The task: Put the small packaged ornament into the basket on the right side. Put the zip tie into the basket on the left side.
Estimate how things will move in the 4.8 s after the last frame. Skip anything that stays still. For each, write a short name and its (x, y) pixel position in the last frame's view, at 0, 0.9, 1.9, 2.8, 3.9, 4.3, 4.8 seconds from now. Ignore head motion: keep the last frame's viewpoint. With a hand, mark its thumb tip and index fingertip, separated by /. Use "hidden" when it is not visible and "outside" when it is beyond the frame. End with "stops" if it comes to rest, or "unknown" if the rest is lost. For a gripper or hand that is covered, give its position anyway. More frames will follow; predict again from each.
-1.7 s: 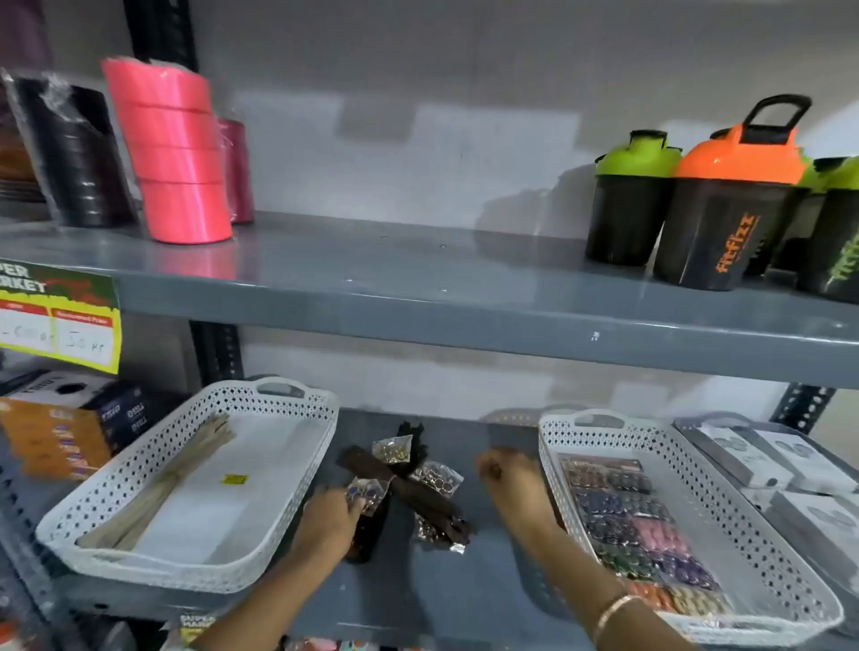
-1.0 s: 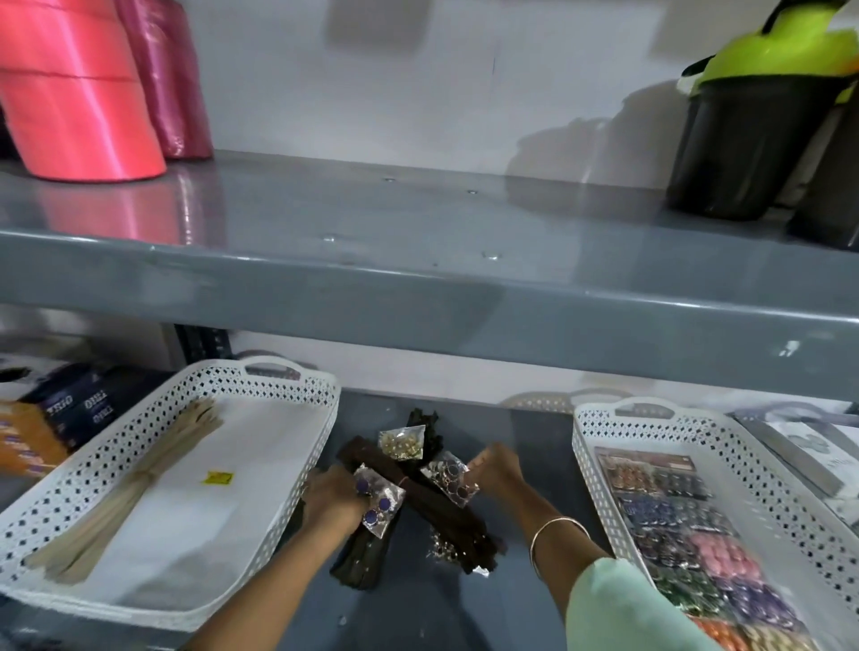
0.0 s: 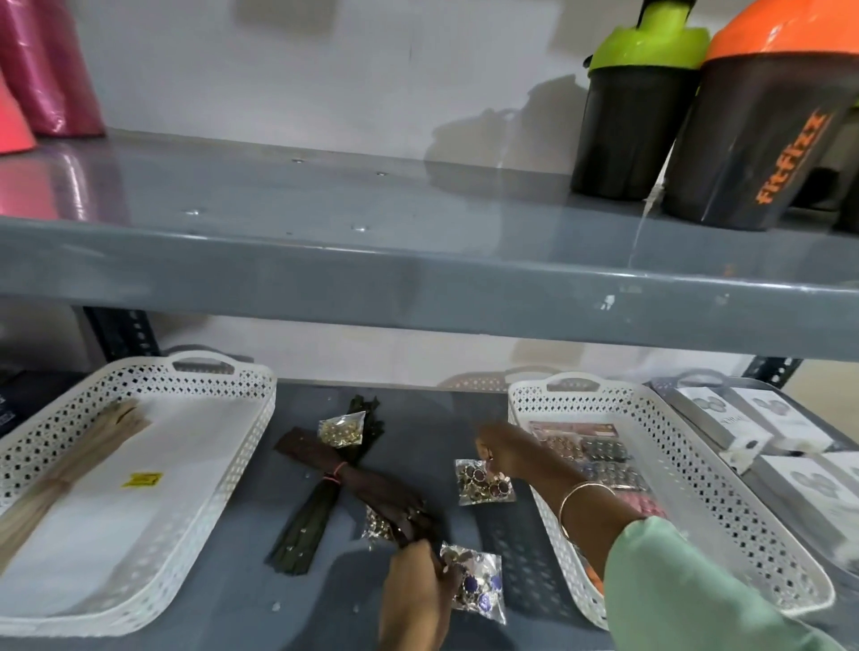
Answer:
packet of blue stone ornaments: (474, 583) hidden (454, 575) stops
packet of gold ornaments: (341, 430) (341, 430) (341, 430) (413, 408) (482, 484) stops
packet of pale pink ornaments: (380, 525) (380, 525) (354, 537) (362, 531) hidden hidden (500, 556)
dark green zipper bundle: (326, 489) (326, 489) (326, 489) (326, 489) (326, 489) (321, 486) (263, 501)
brown zipper bundle: (360, 483) (360, 483) (360, 483) (360, 483) (360, 483) (351, 493) (342, 495)
left hand: (464, 561)/(441, 582) (365, 522)/(353, 527) (325, 537)/(323, 534) (342, 547)/(332, 549) (318, 497)/(308, 497) (326, 514)/(318, 510) (272, 534)/(259, 537)
right hand: (489, 450)/(486, 454) (355, 421)/(369, 413) (391, 396)/(387, 401) (435, 401)/(435, 393) (365, 465)/(374, 459) (344, 484)/(355, 468) (332, 478)/(351, 469)

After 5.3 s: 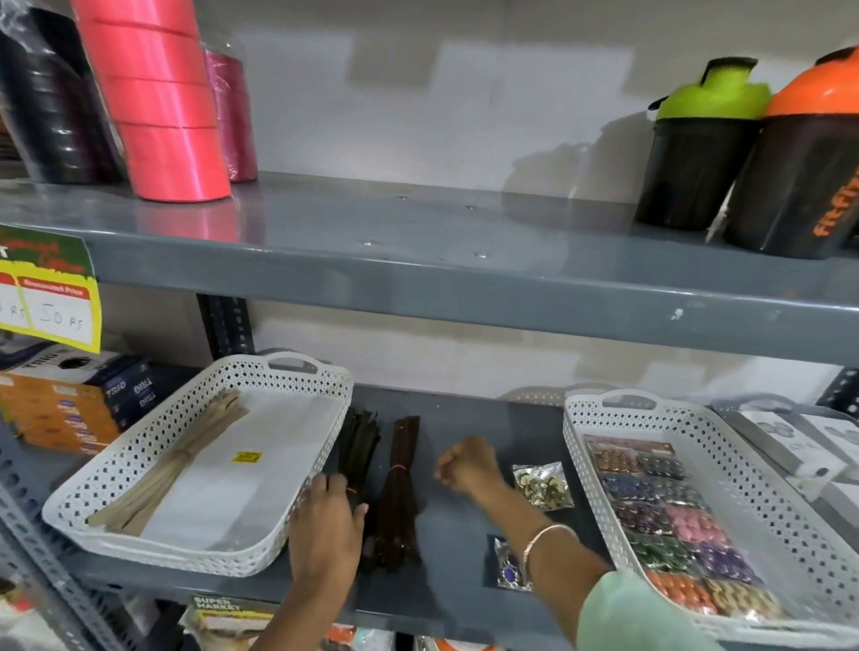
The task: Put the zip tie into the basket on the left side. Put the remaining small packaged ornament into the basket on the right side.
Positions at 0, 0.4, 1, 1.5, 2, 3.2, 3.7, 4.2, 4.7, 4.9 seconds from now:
packet of blue stone ornaments: (510, 564) (510, 564) (508, 546) (644, 511) (665, 551) hidden hidden (661, 548) stops
packet of dark round ornaments: hidden hidden hidden hidden hidden hidden (550, 482) (645, 424) (702, 515) (702, 518)
packet of gold ornaments: (542, 486) (542, 486) (542, 486) (542, 486) (542, 486) (544, 488) (533, 499) (593, 439) (649, 499) (648, 505)
packet of pale pink ornaments: (554, 560) (550, 564) (542, 550) (718, 520) (720, 552) hidden hidden (722, 555) stops
left hand: (365, 501)/(347, 480) (502, 528)/(486, 541) (494, 522)/(494, 528) (608, 480)/(620, 485) (617, 504)/(610, 473) (519, 487)/(515, 487) (501, 495)/(500, 493) (557, 430)/(562, 432) (600, 457)/(597, 446) (601, 464)/(594, 438)
right hand: (442, 478)/(440, 476) (558, 557)/(552, 534) (544, 549)/(548, 523) (739, 521)/(726, 501) (731, 546)/(715, 525) (531, 443)/(531, 443) (534, 464)/(527, 460) (647, 407)/(634, 404) (701, 496)/(697, 485) (694, 495)/(686, 486)

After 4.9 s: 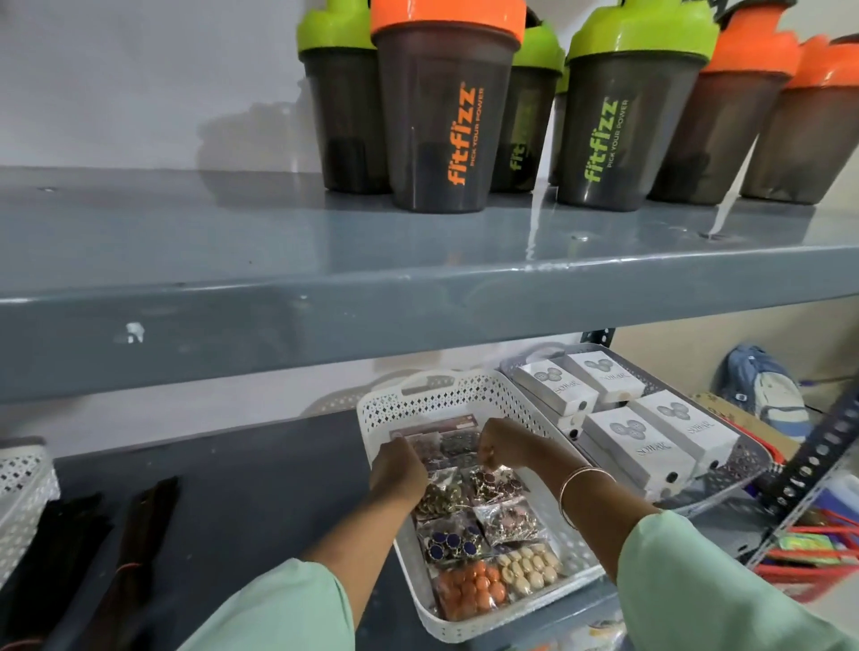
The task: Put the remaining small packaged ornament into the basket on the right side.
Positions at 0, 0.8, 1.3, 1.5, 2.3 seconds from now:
packet of gold ornaments: (440, 495) (429, 499) (421, 501) (421, 501) hidden
dark green zipper bundle: (51, 584) (51, 584) (33, 643) (47, 636) outside
brown zipper bundle: (133, 569) (133, 569) (118, 612) (127, 609) outside
left hand: (393, 466)/(389, 436) (75, 546)/(72, 567) outside/(26, 601) outside/(50, 591) outside
right hand: (486, 464)/(482, 456) (277, 463)/(276, 472) (105, 599)/(145, 574) (110, 600)/(145, 575) outside

